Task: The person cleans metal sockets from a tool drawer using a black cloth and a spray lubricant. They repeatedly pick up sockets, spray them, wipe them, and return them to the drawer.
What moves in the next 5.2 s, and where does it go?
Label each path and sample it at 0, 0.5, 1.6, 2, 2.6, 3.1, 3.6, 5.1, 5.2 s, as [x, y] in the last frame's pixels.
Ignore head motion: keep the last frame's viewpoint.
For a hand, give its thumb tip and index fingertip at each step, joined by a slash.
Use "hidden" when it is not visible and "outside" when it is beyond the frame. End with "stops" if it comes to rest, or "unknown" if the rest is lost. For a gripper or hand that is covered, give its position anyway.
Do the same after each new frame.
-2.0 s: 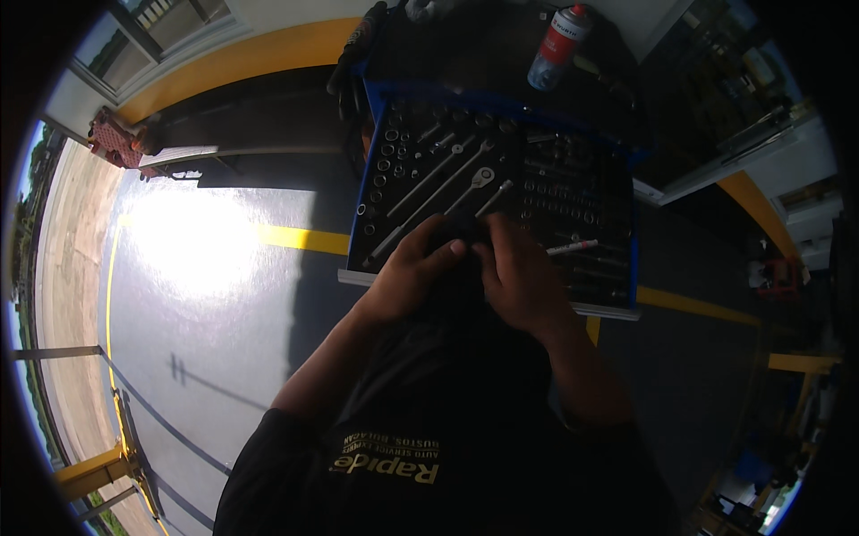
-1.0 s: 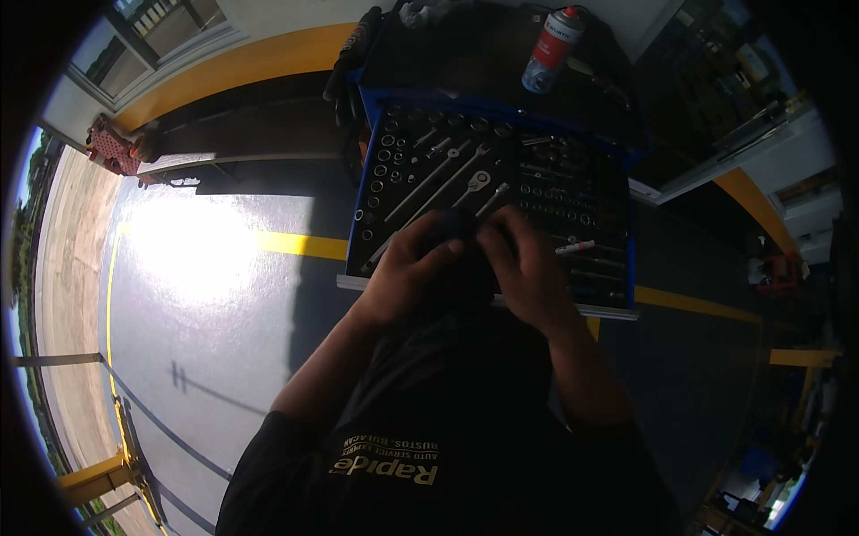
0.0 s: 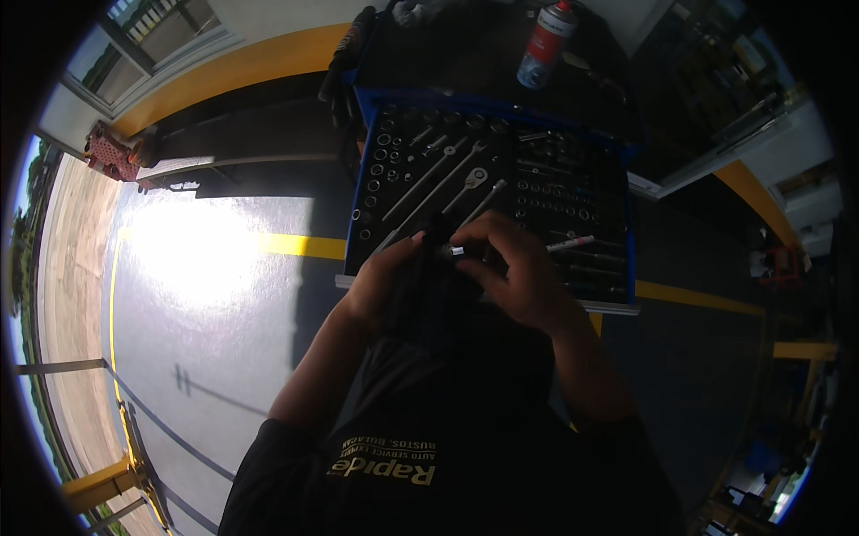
black cloth: [427, 279] [427, 289] [400, 229] [407, 234] [415, 226] [424, 229] [393, 183] [298, 220] [298, 218]
red and white spray can: [546, 46] [546, 46] [546, 46] [546, 46] [546, 46] [546, 46] [549, 51] [354, 273] [354, 271]
chrome socket: [456, 251] [440, 265] [450, 230] [460, 237] [466, 218] hidden hidden hidden hidden
left hand: [423, 240]/[448, 238] [418, 246]/[452, 248] [406, 263]/[416, 209] [383, 242]/[421, 223] [382, 220]/[423, 206] [410, 194]/[438, 195] [359, 161]/[385, 152] [267, 225]/[289, 208] [266, 224]/[287, 207]
right hand: [456, 266]/[456, 237] [436, 281]/[433, 251] [457, 247]/[464, 222] [468, 248]/[475, 222] [479, 230]/[476, 215] [430, 230]/[420, 210] [536, 30]/[576, 6] [332, 288]/[304, 242] [331, 287]/[304, 242]

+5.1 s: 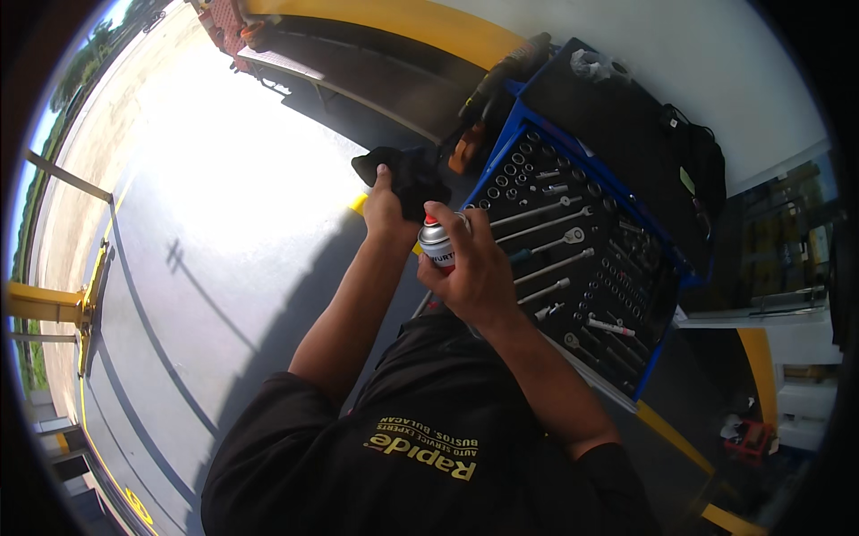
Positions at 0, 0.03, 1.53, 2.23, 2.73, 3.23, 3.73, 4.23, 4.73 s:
black cloth: [409, 177] [410, 176] [434, 173] [459, 202] [454, 211] [421, 184] [416, 184] [416, 182] [423, 180]
red and white spray can: [446, 255] [446, 254] [482, 280] [491, 293] [504, 302] [472, 285] [460, 276] [460, 275] [487, 270]
chrome socket: hidden hidden [429, 190] [441, 226] [448, 249] [429, 215] [420, 208] [424, 201] [427, 202]
left hand: [379, 164]/[405, 161] [379, 162]/[405, 160] [411, 152]/[453, 142] [433, 190]/[469, 194] [423, 185]/[459, 183] [393, 164]/[422, 159] [390, 169]/[418, 163] [387, 170]/[413, 162] [393, 165]/[421, 157]
right hand: [428, 257]/[434, 204] [428, 257]/[434, 203] [455, 268]/[473, 193] [455, 286]/[470, 227] [472, 305]/[480, 233] [442, 270]/[451, 216] [430, 260]/[443, 207] [433, 261]/[447, 207] [458, 256]/[482, 190]

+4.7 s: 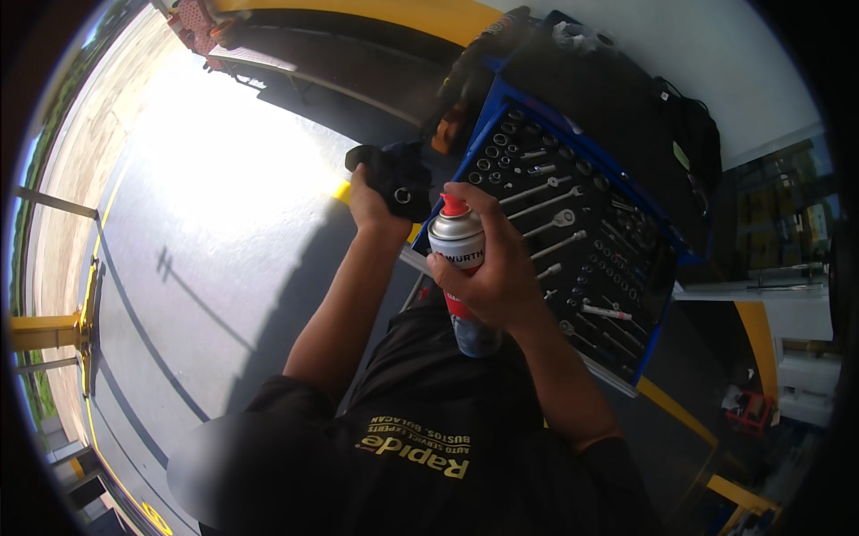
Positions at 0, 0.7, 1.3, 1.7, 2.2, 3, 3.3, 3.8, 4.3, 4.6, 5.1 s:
black cloth: [396, 173] [421, 173] [539, 215] [491, 200] [485, 214] [510, 252] [517, 268] [546, 290] [561, 286] [558, 274] [555, 302]
red and white spray can: [464, 276] [693, 159] stops
chrome socket: [403, 196] [401, 208] [533, 260] [548, 260] [535, 250] [537, 267] [610, 289] [610, 285] [594, 285] [586, 287] [572, 279]
left hand: [363, 161]/[392, 149] [407, 148]/[440, 145] [525, 189]/[555, 194] [468, 169]/[506, 171] [444, 177]/[492, 179] [544, 272]/[557, 236] [502, 231]/[541, 237] [533, 256]/[559, 262] [562, 301]/[579, 266] [561, 277]/[566, 262] [565, 278]/[567, 267]
right hand: [434, 259]/[454, 185] [690, 139]/[727, 144] [544, 270]/[558, 254] [553, 282]/[564, 265] [532, 261]/[542, 243] [544, 284]/[555, 261] [568, 281]/[586, 259] [623, 296]/[614, 267] [600, 297]/[599, 282] [581, 299]/[591, 283] [552, 307]/[578, 279]

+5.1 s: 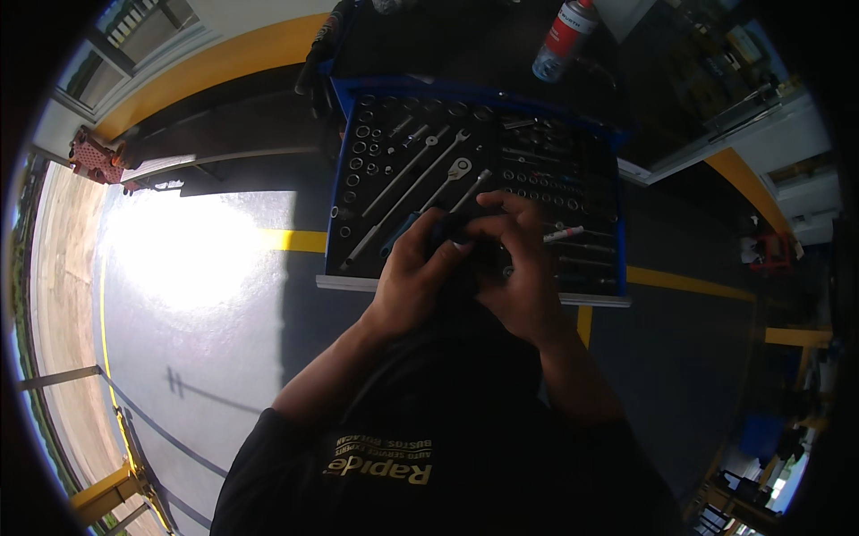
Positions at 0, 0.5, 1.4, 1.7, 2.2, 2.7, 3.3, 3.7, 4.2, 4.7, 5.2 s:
black cloth: [459, 261] [461, 266] [466, 282] [462, 285] [433, 291] [437, 242] [454, 253] [451, 235] [528, 233] [501, 255] [487, 274]
chrome socket: [467, 231] [457, 229] hidden hidden [452, 276] [477, 241] [431, 230] [410, 234] [423, 215] [459, 237] hidden
left hand: [456, 234]/[462, 220] [434, 206]/[459, 206] [453, 268]/[462, 262] [454, 268]/[464, 265] [444, 255]/[450, 246] [433, 203]/[430, 192] [423, 250]/[418, 223] [402, 251]/[397, 224] [416, 226]/[418, 212] [452, 251]/[443, 230] [463, 275]/[457, 250]
right hand: [457, 268]/[468, 229] [486, 255]/[502, 249] [472, 264]/[483, 250] [459, 264]/[479, 262] [453, 290]/[454, 264] [485, 255]/[490, 230] [456, 222]/[465, 201] [458, 219]/[456, 203] [590, 219]/[546, 196] [490, 248]/[486, 211] [480, 272]/[479, 247]

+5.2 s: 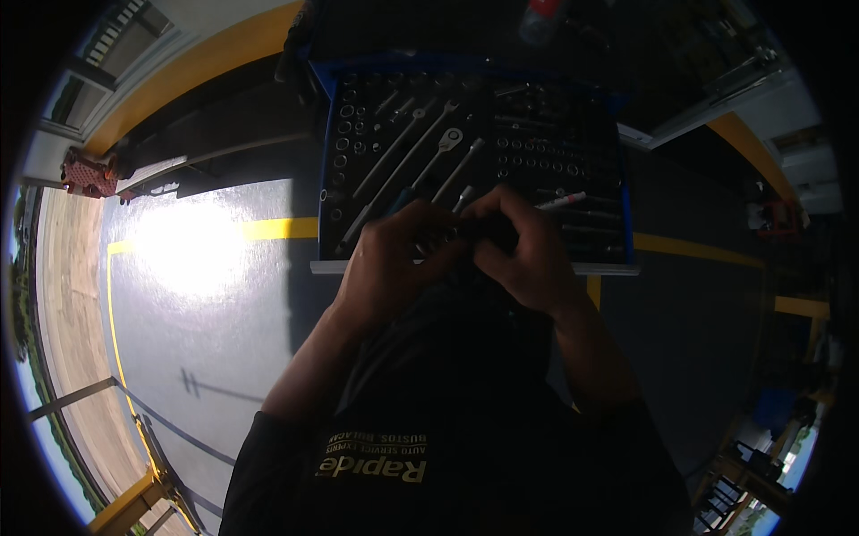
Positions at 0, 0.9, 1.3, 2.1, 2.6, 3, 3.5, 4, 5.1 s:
black cloth: [483, 248] [493, 268] [493, 276] [469, 344] [574, 280] [516, 254] [488, 283] [526, 271] [518, 255]
chrome socket: hidden hidden hidden hidden [416, 292] [421, 267] [466, 261] [493, 253] [480, 250]
left hand: [458, 251]/[450, 224] [461, 261]/[466, 239] [461, 262]/[467, 242] [406, 289]/[447, 290] [403, 294]/[425, 269] [397, 270]/[423, 248] [472, 255]/[477, 254] [486, 269]/[486, 242] [470, 263]/[478, 212]
right hand: [476, 247]/[474, 220] [487, 257]/[477, 239] [484, 251]/[471, 239] [453, 335]/[424, 319] [596, 253]/[562, 222] [566, 263]/[535, 235] [467, 271]/[475, 246] [557, 227]/[516, 219] [542, 236]/[533, 212]

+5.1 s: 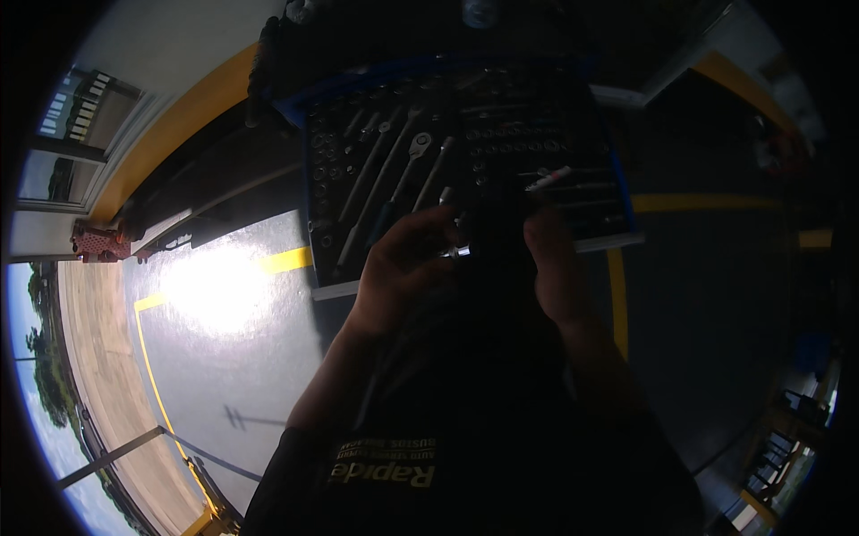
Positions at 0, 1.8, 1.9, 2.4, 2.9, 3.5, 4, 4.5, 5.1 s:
black cloth: [499, 248] [466, 245] [481, 230] [511, 228] [505, 225] [506, 221] [507, 206] [469, 210] [498, 232]
chrome socket: [456, 252] hidden [417, 223] hidden hidden hidden hidden hidden hidden
left hand: [448, 266]/[448, 214] [441, 271]/[434, 252] [416, 238]/[421, 217] [334, 126]/[333, 122] [335, 129]/[336, 121] [331, 141]/[326, 128] [322, 122]/[320, 110] [449, 178]/[454, 207] [460, 215]/[457, 203]
right hand: [517, 224]/[507, 200] [452, 217]/[458, 205] [462, 193]/[464, 184] [510, 191]/[507, 186] [508, 186]/[505, 184] [510, 177]/[502, 183] [528, 168]/[503, 176] [460, 209]/[463, 159] [495, 191]/[480, 178]

